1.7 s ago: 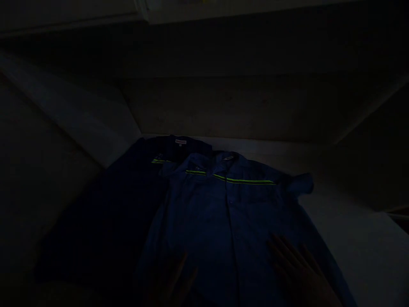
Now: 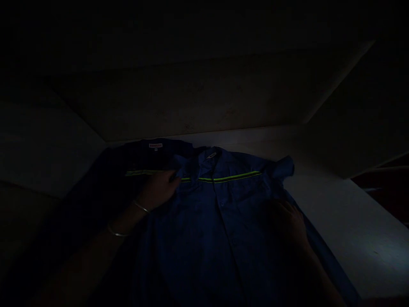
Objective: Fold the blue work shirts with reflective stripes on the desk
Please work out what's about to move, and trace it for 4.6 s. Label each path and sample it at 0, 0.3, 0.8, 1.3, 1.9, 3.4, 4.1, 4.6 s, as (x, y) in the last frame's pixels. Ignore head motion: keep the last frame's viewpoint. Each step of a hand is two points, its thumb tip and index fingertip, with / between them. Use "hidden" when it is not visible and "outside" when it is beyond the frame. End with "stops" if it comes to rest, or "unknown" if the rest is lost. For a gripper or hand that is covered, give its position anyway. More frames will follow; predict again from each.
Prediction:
blue short-sleeved work shirt with reflective stripe: (225, 229) (224, 229) (222, 224) (218, 212) (220, 220) (220, 222) (223, 223) (218, 216)
right hand: (272, 208)/(268, 203) (271, 207)/(267, 202) (273, 207)/(267, 202) (272, 206)/(266, 202) (271, 207)/(267, 202) (281, 170)/(283, 173) (306, 173)/(309, 171) (282, 152)/(282, 156)

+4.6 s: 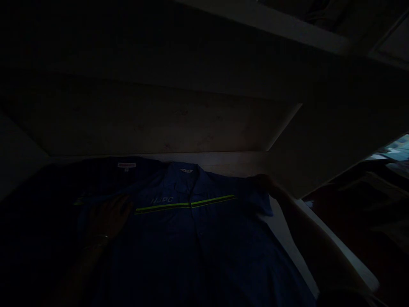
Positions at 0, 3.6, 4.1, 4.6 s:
left hand: (130, 205)/(129, 197) (130, 206)/(130, 197) (86, 212)/(82, 206) (88, 234)/(78, 232)
right hand: (254, 177)/(254, 180) (241, 194)/(234, 187) (260, 191)/(258, 183) (226, 221)/(221, 218)

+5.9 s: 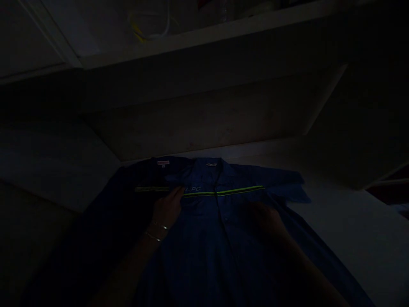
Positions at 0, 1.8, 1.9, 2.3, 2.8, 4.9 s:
blue short-sleeved work shirt with reflective stripe: (227, 240) hidden (232, 234) (231, 233) (231, 233) hidden
left hand: (176, 200)/(185, 189) (198, 200)/(200, 193) stops

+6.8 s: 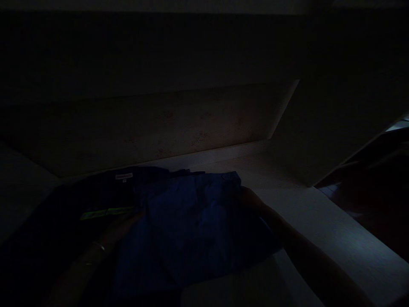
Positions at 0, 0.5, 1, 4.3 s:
blue short-sleeved work shirt with reflective stripe: (195, 230) (233, 205) (247, 201) (270, 187)
dark navy work shirt with reflective stripe: (73, 239) (73, 239) (73, 239) (179, 266)
left hand: (145, 209)/(145, 211) (187, 189)/(185, 184) (217, 176)/(214, 170) (126, 245)/(131, 234)

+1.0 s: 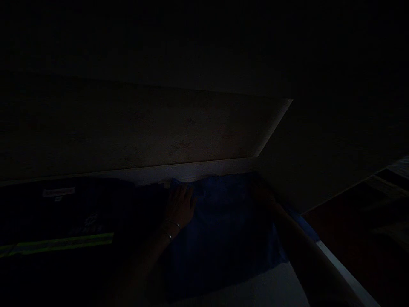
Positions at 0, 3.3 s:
blue short-sleeved work shirt with reflective stripe: (227, 232) (254, 216)
dark navy work shirt with reflective stripe: (58, 273) outside
left hand: (195, 198)/(192, 188) outside
right hand: (251, 188)/(248, 180) (210, 230)/(210, 212)

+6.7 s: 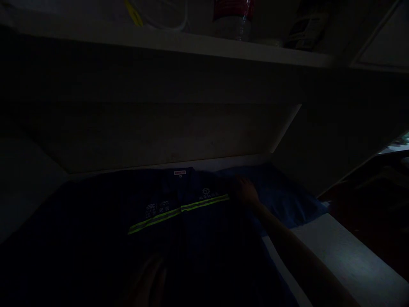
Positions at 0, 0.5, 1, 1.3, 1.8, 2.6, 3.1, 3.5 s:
dark navy work shirt with reflective stripe: (182, 254) (182, 254) (182, 254) (182, 254) (182, 254) (187, 259) (190, 263) (190, 263)
left hand: (160, 263)/(163, 247) (140, 207)/(138, 200) (134, 211)/(130, 203) (133, 213)/(131, 202) (131, 216)/(134, 206) (133, 213)/(132, 203) stops
right hand: (235, 184)/(233, 177) (232, 194)/(229, 185) (229, 191)/(230, 184) (226, 191)/(221, 184) (229, 190)/(225, 184) (228, 186)/(223, 181) (237, 182)/(234, 171) (234, 198)/(228, 192)

